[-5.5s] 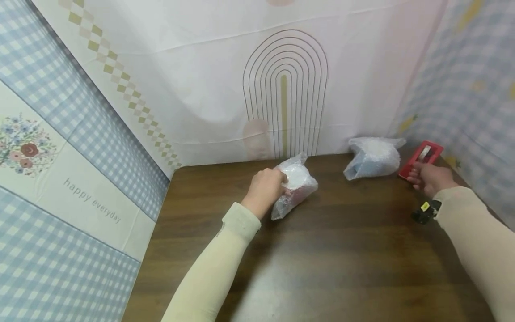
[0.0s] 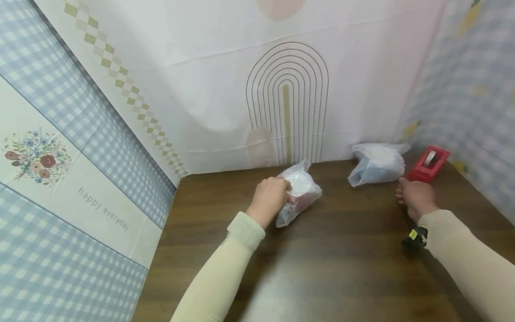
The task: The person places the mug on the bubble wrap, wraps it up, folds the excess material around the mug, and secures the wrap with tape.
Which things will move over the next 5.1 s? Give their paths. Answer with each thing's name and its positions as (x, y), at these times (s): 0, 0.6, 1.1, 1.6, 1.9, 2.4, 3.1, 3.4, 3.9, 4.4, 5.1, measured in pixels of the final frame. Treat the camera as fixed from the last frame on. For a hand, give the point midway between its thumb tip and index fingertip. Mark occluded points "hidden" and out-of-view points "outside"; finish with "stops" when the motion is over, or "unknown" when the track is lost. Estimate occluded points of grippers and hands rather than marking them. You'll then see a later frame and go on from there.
piece of clear tape: hidden (302, 159) (288, 167) (289, 167) (288, 168) (291, 167) hidden hidden hidden hidden hidden
right hand: (399, 182) (306, 165) (296, 171) (295, 170) (294, 169) (296, 172) (298, 178) (306, 170) (307, 187) (306, 192) (308, 193)

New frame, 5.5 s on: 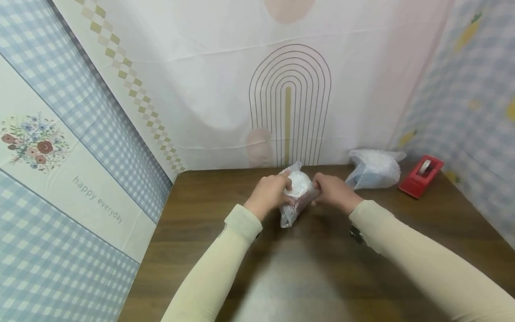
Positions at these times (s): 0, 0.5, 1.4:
red mug in bubble wrap: (297, 193) (300, 190) (297, 177)
left hand: (293, 198) (294, 192) (291, 175)
right hand: (315, 195) (338, 217) (339, 223)

